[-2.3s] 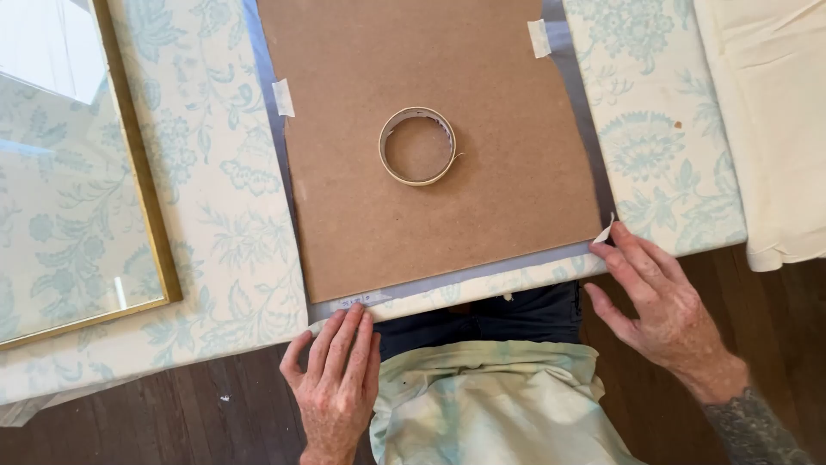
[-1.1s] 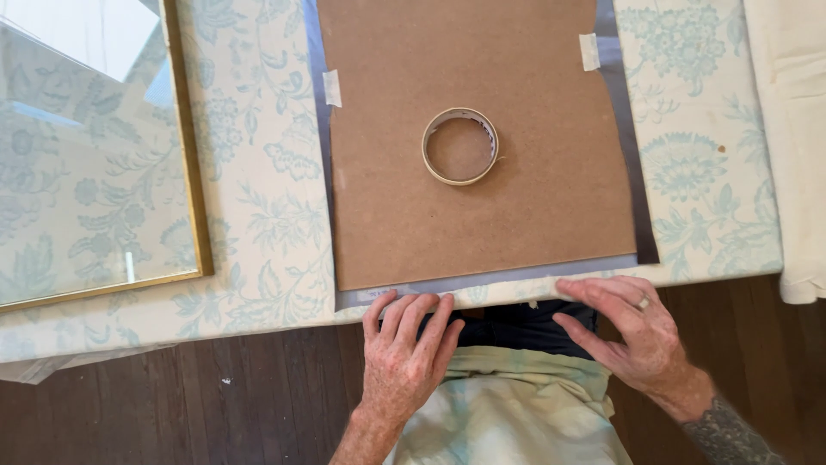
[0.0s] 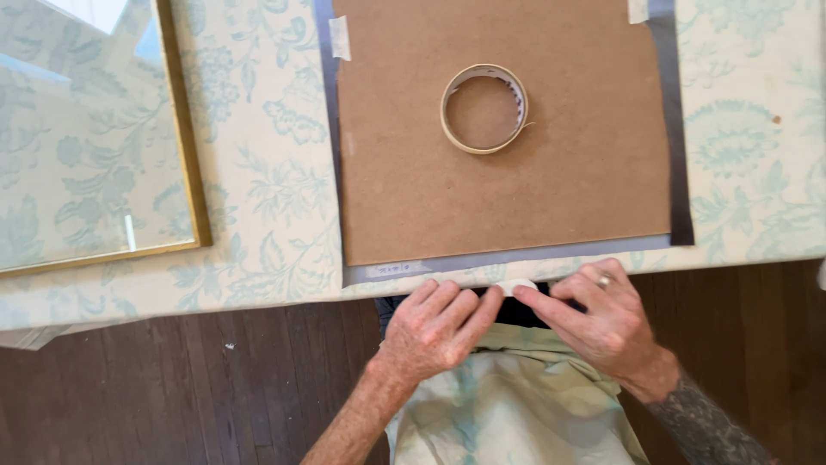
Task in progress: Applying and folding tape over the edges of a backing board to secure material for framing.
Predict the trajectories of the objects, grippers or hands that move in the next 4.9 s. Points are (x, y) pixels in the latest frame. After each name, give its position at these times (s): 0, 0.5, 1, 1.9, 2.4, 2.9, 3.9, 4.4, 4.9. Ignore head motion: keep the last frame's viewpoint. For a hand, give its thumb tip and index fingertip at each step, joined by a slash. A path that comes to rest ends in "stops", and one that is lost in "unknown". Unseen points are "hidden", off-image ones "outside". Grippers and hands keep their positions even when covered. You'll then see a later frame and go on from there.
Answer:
small strip of masking tape: (514, 287) (509, 287) (500, 274) (506, 272) (502, 270) (502, 270) (505, 270) (512, 271) (517, 271)
left hand: (492, 298)/(496, 288) (481, 295)/(492, 289) (484, 280)/(479, 272) (493, 252)/(480, 266) (490, 252)/(476, 265) (489, 252)/(476, 265) (493, 269)/(485, 269) (494, 277)/(505, 264) (503, 279)/(505, 263)
right hand: (534, 295)/(518, 286) (530, 298)/(515, 290) (530, 285)/(519, 274) (528, 278)/(519, 269) (528, 276)/(514, 265) (530, 275)/(516, 264) (531, 271)/(521, 267) (532, 269)/(520, 266) (541, 269)/(530, 256)

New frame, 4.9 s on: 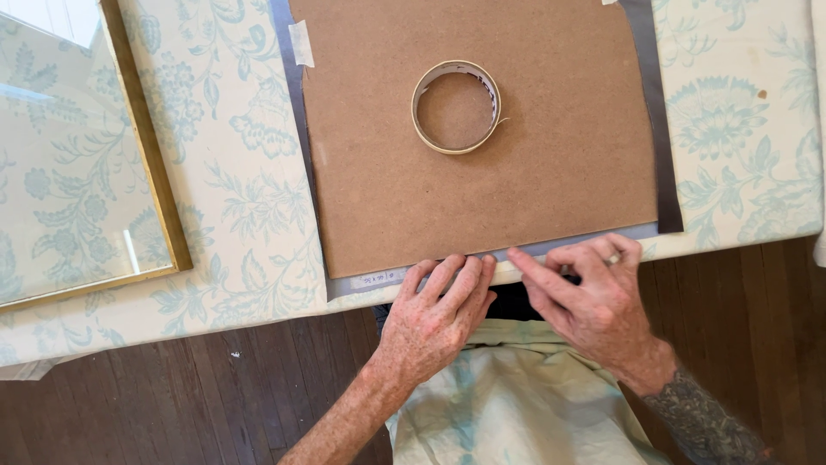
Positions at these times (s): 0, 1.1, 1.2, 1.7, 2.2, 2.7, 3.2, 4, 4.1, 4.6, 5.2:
left hand: (487, 283)/(488, 267) (492, 282)/(484, 265) (496, 282)/(485, 264) (493, 281)/(481, 267) (498, 290)/(474, 268) (495, 276)/(480, 263) (480, 272)/(483, 263) (485, 269)/(486, 267) (484, 266)/(484, 268) stops
right hand: (526, 269)/(513, 257) (520, 270)/(512, 264) (515, 269)/(507, 264) (520, 273)/(503, 264) (531, 270)/(513, 259) (511, 276)/(511, 260) (514, 266)/(516, 257) (514, 257)/(514, 259) (512, 260)/(511, 256) stops

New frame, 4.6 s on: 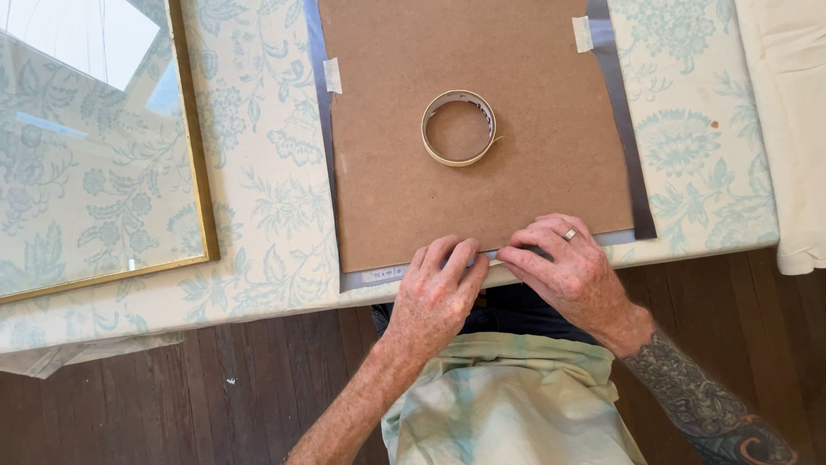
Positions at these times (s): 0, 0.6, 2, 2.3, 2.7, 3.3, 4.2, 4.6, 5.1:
small strip of masking tape: (494, 262) (493, 259) (485, 238) (484, 237) hidden hidden (486, 241) stops
left hand: (480, 262)/(481, 263) (477, 263)/(480, 261) (479, 240)/(476, 239) (477, 232)/(468, 224) (488, 238)/(475, 219) (500, 240)/(476, 213) (474, 247)/(447, 246) (465, 237)/(446, 241) (475, 254)/(443, 247)
right hand: (507, 256)/(502, 254) (502, 254)/(502, 249) (493, 244)/(513, 232) (493, 247)/(516, 227) (494, 243)/(519, 224) (494, 247)/(518, 230) (494, 244)/(521, 222) (500, 223)/(524, 212) (497, 241)/(527, 223)

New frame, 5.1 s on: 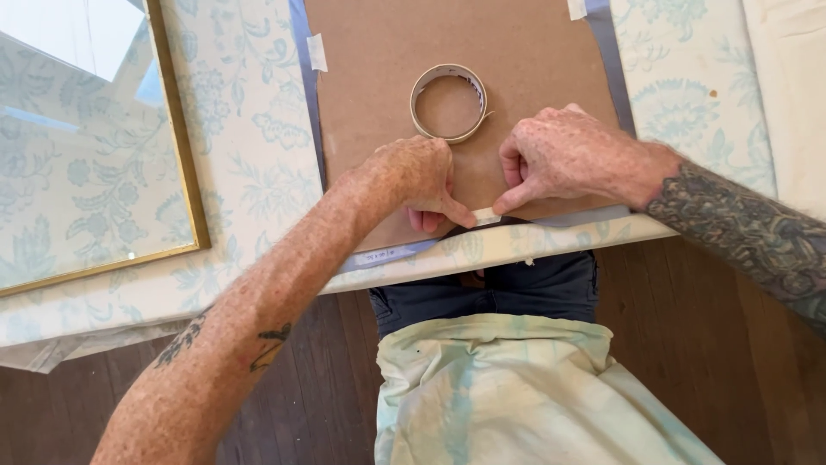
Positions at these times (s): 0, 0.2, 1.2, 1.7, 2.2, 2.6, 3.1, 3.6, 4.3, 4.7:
brown backing board with blue-edged print: (465, 110) (465, 110) (465, 110) (465, 110) (465, 110) (465, 110) (465, 110) (446, 31) (474, 47) (497, 103)
small strip of masking tape: (485, 217) (487, 216) (484, 215) (484, 219) (484, 221) (631, 20) stops
roll of masking tape: (449, 103) (449, 103) (449, 103) (449, 103) (449, 103) (449, 103) (449, 103) (449, 103) (485, 108) (547, 133)
left hand: (472, 231)/(439, 225) (480, 227)/(444, 225) (471, 215)/(445, 220) (488, 214)/(443, 220) (480, 219)/(445, 221) (488, 207)/(458, 204) (329, 188)/(298, 151) (328, 165)/(309, 146) (358, 190)/(343, 177) (486, 295)/(469, 260)
right hand: (494, 216)/(524, 197) (498, 211)/(524, 197) (497, 205)/(520, 190) (494, 209)/(521, 188) (491, 217)/(519, 191) (512, 183)/(525, 169) (631, 141)/(640, 82) (604, 100)/(614, 54) (633, 54)/(649, 18) outside

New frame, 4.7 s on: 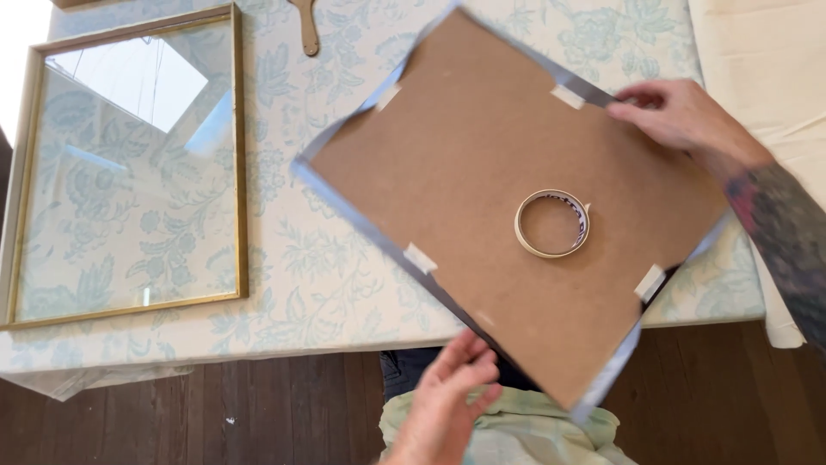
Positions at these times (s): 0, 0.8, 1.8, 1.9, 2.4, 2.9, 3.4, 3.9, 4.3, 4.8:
brown backing board with blue-edged print: (508, 198) (460, 169) (474, 161) stops
roll of masking tape: (552, 223) (520, 165) (534, 150) stops
left hand: (491, 365)/(477, 330) (561, 343)/(555, 307) (556, 282)/(562, 262) (548, 282)/(557, 277) (551, 281)/(555, 289) (564, 273)/(554, 283) (557, 274)/(548, 271) (560, 276)/(551, 274) (561, 271)/(554, 267) (579, 280)/(565, 277)
right hand: (609, 109)/(613, 106) (509, 39)/(512, 17) (634, 282)/(633, 273) (633, 282)/(634, 273) (628, 287)/(638, 266) (641, 279)/(644, 271) (627, 289)/(638, 264) (635, 281)/(636, 279) (632, 273)/(639, 273) (634, 270)/(638, 258)

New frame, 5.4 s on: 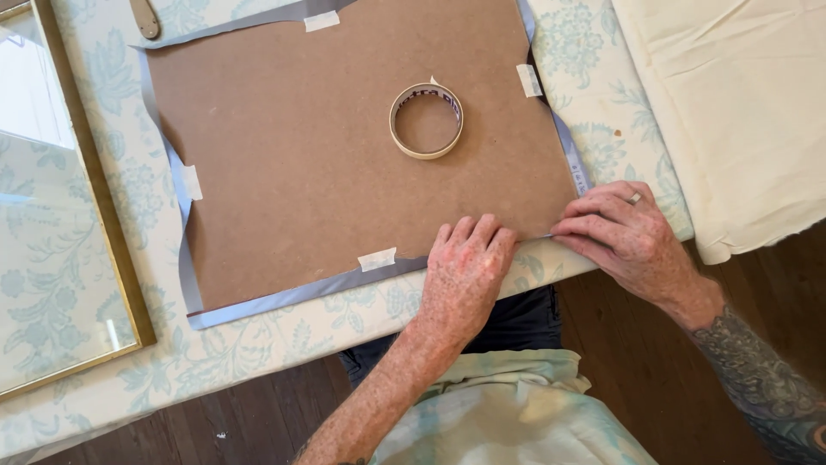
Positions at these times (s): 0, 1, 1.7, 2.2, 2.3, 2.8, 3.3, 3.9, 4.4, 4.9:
left hand: (502, 242)/(507, 244) (519, 230)/(506, 212) (544, 316)/(516, 255) (531, 302)/(512, 252) (525, 298)/(504, 255) (474, 253)/(469, 252) (475, 250)/(467, 235) (531, 299)/(514, 253) (534, 299)/(511, 240) (546, 291)/(508, 228)
right hand: (558, 236)/(558, 227) (554, 218)/(553, 207) (562, 225)/(557, 211) (516, 246)/(512, 223) (506, 245)/(505, 229) (502, 248)/(512, 242) (501, 238)/(507, 230) (506, 243)/(511, 229) (583, 225)/(586, 219) (591, 206)/(600, 197)

